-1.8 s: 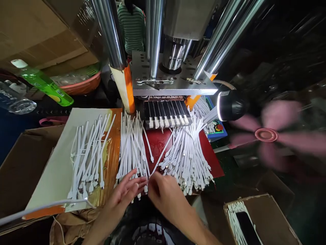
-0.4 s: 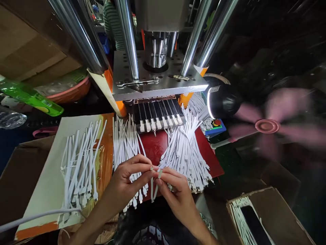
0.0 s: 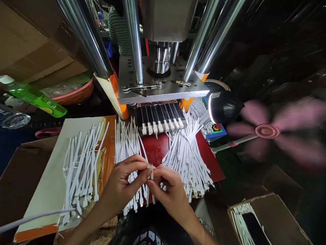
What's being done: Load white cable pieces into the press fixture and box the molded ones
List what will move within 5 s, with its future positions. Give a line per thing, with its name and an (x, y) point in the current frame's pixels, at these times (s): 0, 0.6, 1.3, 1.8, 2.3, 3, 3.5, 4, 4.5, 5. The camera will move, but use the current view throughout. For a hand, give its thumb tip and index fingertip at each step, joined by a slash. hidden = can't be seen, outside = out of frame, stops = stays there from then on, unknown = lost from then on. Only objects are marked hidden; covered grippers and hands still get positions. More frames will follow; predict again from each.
white cable piece: (149, 184) (144, 118) (142, 114) stops
white cable piece: (152, 182) (147, 117) (148, 115) (150, 121) (148, 114) stops
white cable piece: hidden hidden hidden hidden (143, 149) (162, 163) (159, 174) (151, 194) (143, 169) (153, 114)
white cable piece: hidden hidden hidden hidden hidden (164, 203) (166, 193) (159, 184) (146, 168) (156, 112)
left hand: (149, 167)/(151, 174) (136, 112)/(137, 109) (149, 135)/(150, 124) unknown
right hand: (147, 180)/(149, 187) (139, 114)/(152, 119) (154, 115)/(150, 113) (150, 102)/(147, 102) (152, 174)/(148, 175) (174, 228)/(175, 233) (156, 187)/(156, 197) (154, 186)/(153, 197) (144, 192)/(151, 199) (151, 109)/(156, 116)

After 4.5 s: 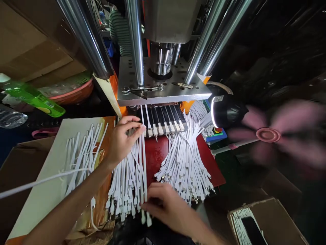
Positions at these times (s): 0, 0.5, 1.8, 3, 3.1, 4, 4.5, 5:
white cable piece: (141, 174) (153, 117) (151, 112) (152, 114) stops
white cable piece: (145, 174) (156, 116) (156, 111) (157, 114) stops
white cable piece: hidden hidden hidden (148, 183) (161, 198) (154, 217) (159, 203) (159, 195)
white cable piece: hidden hidden hidden hidden (179, 201) (160, 222) (164, 207) (163, 190)
left hand: (143, 126)/(143, 127) (151, 128)/(156, 118) (151, 115)/(153, 109) (154, 206)/(160, 210) (162, 212)/(165, 216) unknown
right hand: (143, 197)/(149, 205) (151, 111)/(155, 117) (160, 123)/(156, 122) (177, 217)/(173, 224) (178, 214)/(171, 225) (155, 225)/(149, 233) (164, 197)/(162, 213) (159, 190)/(161, 204)

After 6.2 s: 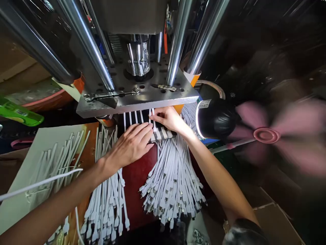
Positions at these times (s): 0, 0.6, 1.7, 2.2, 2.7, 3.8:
white cable piece: (150, 117) hidden (147, 123) stops
white cable piece: hidden hidden (134, 235) (151, 233) (146, 240) (138, 209)
white cable piece: hidden hidden hidden outside (149, 243) (144, 210)
left hand: (152, 142)/(154, 130) (154, 125)/(152, 113) outside/(135, 234) outside outside/(145, 222) (145, 197)/(137, 206)
right hand: (149, 116)/(152, 119) (158, 115)/(153, 110) outside unknown

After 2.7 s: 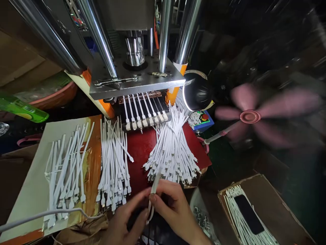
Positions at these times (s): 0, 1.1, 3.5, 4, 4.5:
white cable piece: (152, 194) (145, 172) (155, 107) stops
white cable piece: (155, 194) (149, 171) (160, 106) stops
left hand: (148, 196)/(150, 182) (149, 157)/(143, 163) unknown
right hand: (148, 194)/(145, 201) (144, 171)/(143, 177) (209, 149)/(208, 144) (190, 173)/(188, 173) (190, 171)/(187, 173)

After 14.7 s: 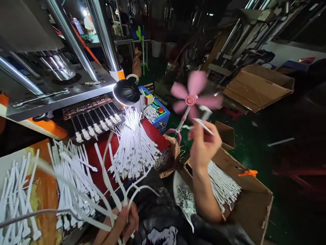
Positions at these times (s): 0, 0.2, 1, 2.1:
bunch of molded white cables: (104, 197) (87, 202) outside outside
white plastic runner: (203, 124) (197, 160) hidden hidden
right hand: (182, 130)/(176, 129) (189, 155)/(189, 156) outside/(1, 197) (115, 173)/(119, 179)

